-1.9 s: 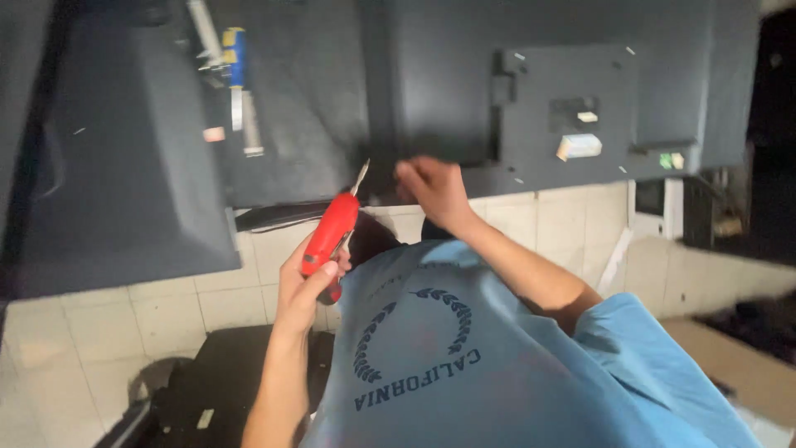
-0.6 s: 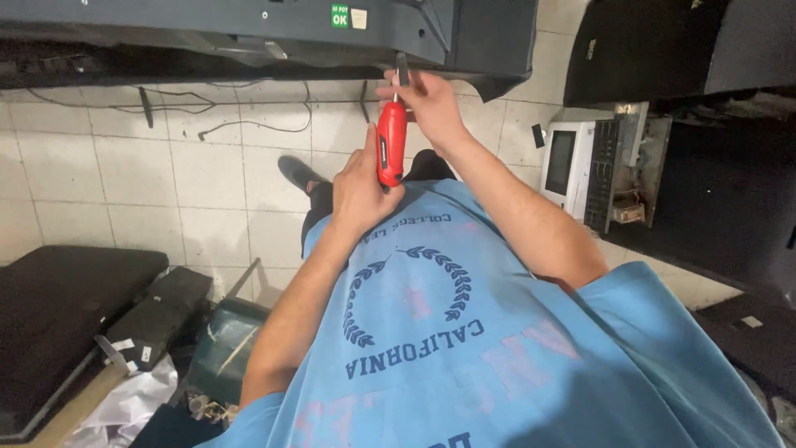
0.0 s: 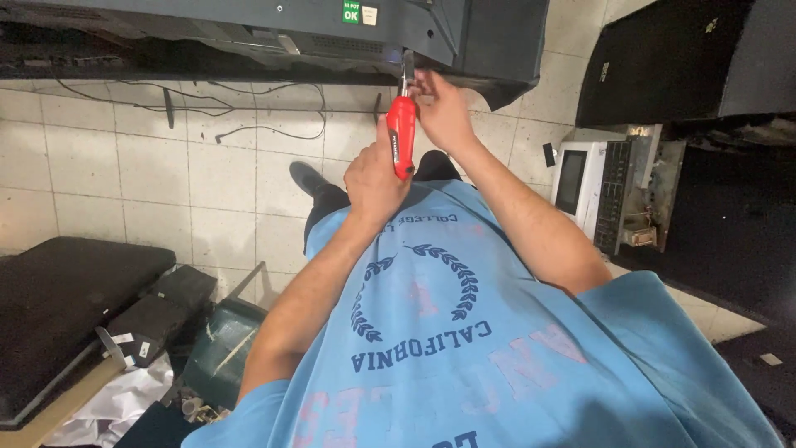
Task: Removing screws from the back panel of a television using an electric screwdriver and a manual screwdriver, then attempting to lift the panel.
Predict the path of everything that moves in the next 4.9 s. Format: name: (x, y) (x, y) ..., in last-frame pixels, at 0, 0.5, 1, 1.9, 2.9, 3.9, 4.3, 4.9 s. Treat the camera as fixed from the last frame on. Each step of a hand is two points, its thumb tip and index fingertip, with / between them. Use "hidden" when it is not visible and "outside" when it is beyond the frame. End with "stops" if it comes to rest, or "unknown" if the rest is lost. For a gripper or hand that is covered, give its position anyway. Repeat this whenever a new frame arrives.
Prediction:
red electric screwdriver: (402, 134) (400, 139) (399, 139) (394, 148) (398, 144) (309, 164) (90, 85) outside
black TV stand leg: (409, 68) (407, 69) (407, 69) (407, 70) (408, 75) (362, 106) outside outside
left hand: (408, 164)/(380, 119) (404, 167)/(379, 123) (405, 170)/(378, 124) (398, 179)/(373, 133) (400, 175)/(380, 132) (335, 192)/(315, 153) (119, 118)/(137, 102) outside
right hand: (409, 93)/(409, 80) (390, 87)/(391, 82) (394, 85)/(390, 86) (394, 104)/(391, 97) (386, 101)/(390, 99) (358, 139)/(355, 128) (249, 68)/(246, 53) outside

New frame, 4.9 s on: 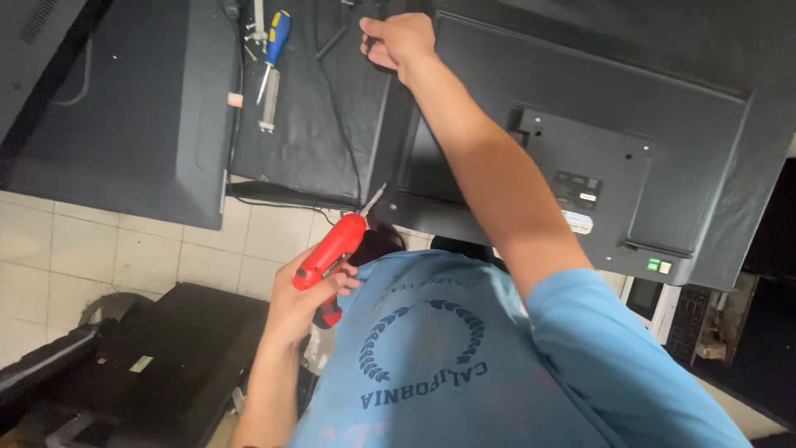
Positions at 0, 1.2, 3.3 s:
red electric screwdriver: (331, 253) (310, 124) (338, 184)
dark gray flat-screen television: (572, 143) (561, 158) (495, 201)
left hand: (345, 277)/(348, 253) (342, 161)/(301, 123) (431, 223)/(437, 190)
right hand: (359, 23)/(378, 38) (613, 258)/(677, 238) unknown

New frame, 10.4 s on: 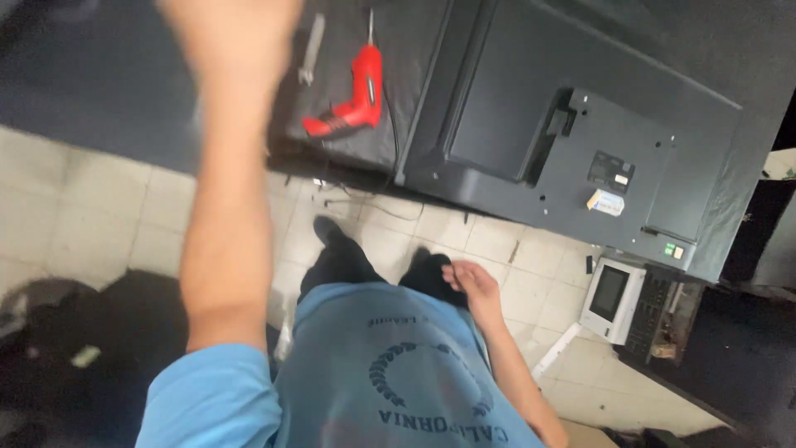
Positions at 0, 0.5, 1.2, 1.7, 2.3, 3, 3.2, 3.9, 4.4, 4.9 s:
blue and yellow manual screwdriver: (376, 109) (418, 239) (393, 213) (396, 212) (395, 220) (397, 226) (394, 221) (397, 224) (393, 221) (435, 248)
left hand: (300, 39)/(291, 17) (413, 248)/(411, 246) (401, 213)/(391, 208) (402, 213)/(395, 206) (395, 206)/(400, 216) (397, 204)/(402, 218) (396, 210)/(390, 219) (394, 207)/(401, 222) (388, 213)/(394, 225) (433, 250)/(432, 254)
right hand: (458, 268)/(452, 263) (431, 220)/(417, 210) (403, 189)/(392, 189) (404, 187)/(391, 190) (404, 192)/(391, 183) (396, 193)/(386, 188) (390, 191)/(391, 192) (400, 192)/(389, 180) (402, 183)/(392, 176) (450, 216)/(439, 211)

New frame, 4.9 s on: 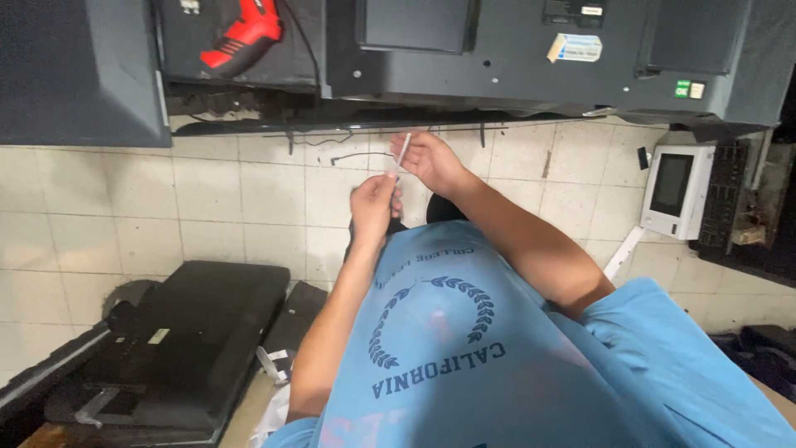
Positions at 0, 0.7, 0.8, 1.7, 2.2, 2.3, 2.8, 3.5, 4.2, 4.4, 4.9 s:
blue and yellow manual screwdriver: (397, 172) (459, 153) (459, 154) (459, 155) (460, 156) (459, 156) (458, 156) (466, 164) stops
left hand: (393, 175)/(397, 180) (460, 159)/(456, 158) (460, 158)/(455, 157) (466, 161)/(455, 157) (470, 157)/(456, 156) (469, 157)/(455, 157) (464, 154)/(457, 156) (466, 145)/(467, 156) (450, 144)/(469, 159) (468, 147)/(462, 154) (471, 143)/(468, 153)
right hand: (407, 134)/(397, 133) (460, 117)/(453, 115) (460, 120)/(453, 117) (462, 120)/(454, 120) (466, 117)/(452, 119) (466, 118)/(452, 121) (466, 119)/(451, 122) (470, 123)/(455, 127) (462, 122)/(450, 137) (460, 126)/(461, 140) (461, 125)/(459, 134)

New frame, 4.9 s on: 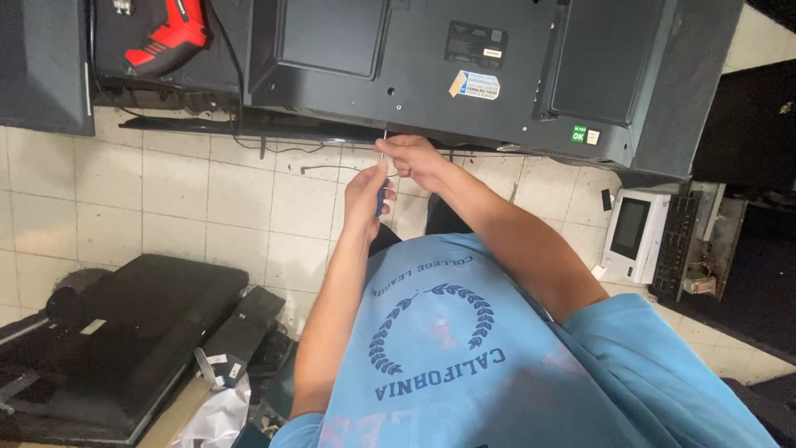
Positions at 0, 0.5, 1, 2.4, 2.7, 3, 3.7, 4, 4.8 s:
blue and yellow manual screwdriver: (381, 179) (378, 176) (384, 198) (493, 193) (495, 188) (500, 193) (501, 194) (496, 189) (495, 191)
left hand: (385, 160)/(388, 170) (368, 162)/(392, 178) (377, 183)/(397, 202) (496, 192)/(491, 191) (500, 187)/(494, 190) (502, 181)/(495, 190) (493, 178)/(507, 193) (506, 187)/(493, 193) (502, 188)/(487, 193)
right hand: (376, 141)/(378, 150) (384, 133)/(380, 140) (405, 139)/(396, 144) (507, 156)/(499, 154) (508, 156)/(502, 155) (510, 162)/(495, 163) (502, 169)/(495, 176) (494, 166)/(503, 174) (496, 165)/(504, 173)

